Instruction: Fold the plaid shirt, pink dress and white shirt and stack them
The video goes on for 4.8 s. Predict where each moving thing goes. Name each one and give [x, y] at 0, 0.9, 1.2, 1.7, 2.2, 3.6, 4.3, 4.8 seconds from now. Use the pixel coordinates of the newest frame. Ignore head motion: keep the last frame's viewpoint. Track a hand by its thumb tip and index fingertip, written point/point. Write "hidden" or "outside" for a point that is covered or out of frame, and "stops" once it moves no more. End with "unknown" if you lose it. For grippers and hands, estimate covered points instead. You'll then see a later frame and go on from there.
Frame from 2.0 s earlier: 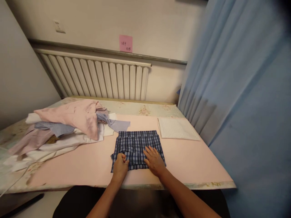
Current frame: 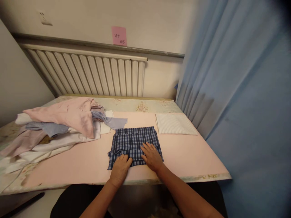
left hand: [128, 162]/[130, 161] [137, 151]/[141, 146] [137, 147]/[136, 140] [132, 149]/[132, 142] [118, 154]/[119, 152] [123, 146]/[125, 141] [134, 151]/[133, 143] unknown

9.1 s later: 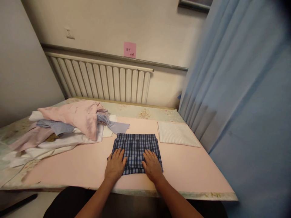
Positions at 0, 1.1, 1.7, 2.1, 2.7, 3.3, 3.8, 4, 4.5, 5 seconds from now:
left hand: [125, 157]/[124, 150] [125, 158]/[124, 150] [111, 156]/[114, 154] [109, 150]/[111, 150] [115, 150]/[113, 154] [119, 153]/[121, 149] [119, 153]/[122, 151] [119, 153]/[122, 150] [118, 157]/[118, 158] [117, 156]/[119, 158]

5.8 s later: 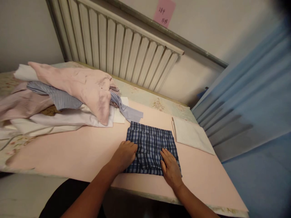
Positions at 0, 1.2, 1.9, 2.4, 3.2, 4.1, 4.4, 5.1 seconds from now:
left hand: [133, 151]/[135, 154] [130, 143]/[132, 142] stops

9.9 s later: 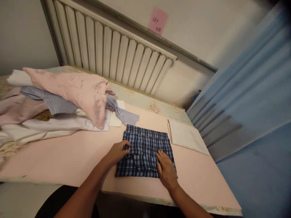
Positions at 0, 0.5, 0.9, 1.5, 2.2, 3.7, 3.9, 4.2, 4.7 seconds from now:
blue plaid shirt: [146, 151] [146, 151] [146, 151] [146, 151] [146, 151] [146, 151] [146, 151] [147, 150] [159, 150]
left hand: [128, 151]/[130, 146] [125, 148]/[127, 143] [123, 147]/[123, 143] [122, 147]/[121, 144] [122, 147]/[122, 145] [122, 146]/[118, 153] [125, 148]/[119, 156] [130, 146]/[128, 150] [155, 141]/[151, 134]
right hand: [159, 163]/[156, 153] [159, 162]/[156, 153] [160, 162]/[157, 154] [159, 164]/[156, 156] [159, 164]/[156, 156] [173, 157]/[172, 161] [173, 155]/[170, 160] [172, 150]/[169, 154] [183, 146]/[178, 141]

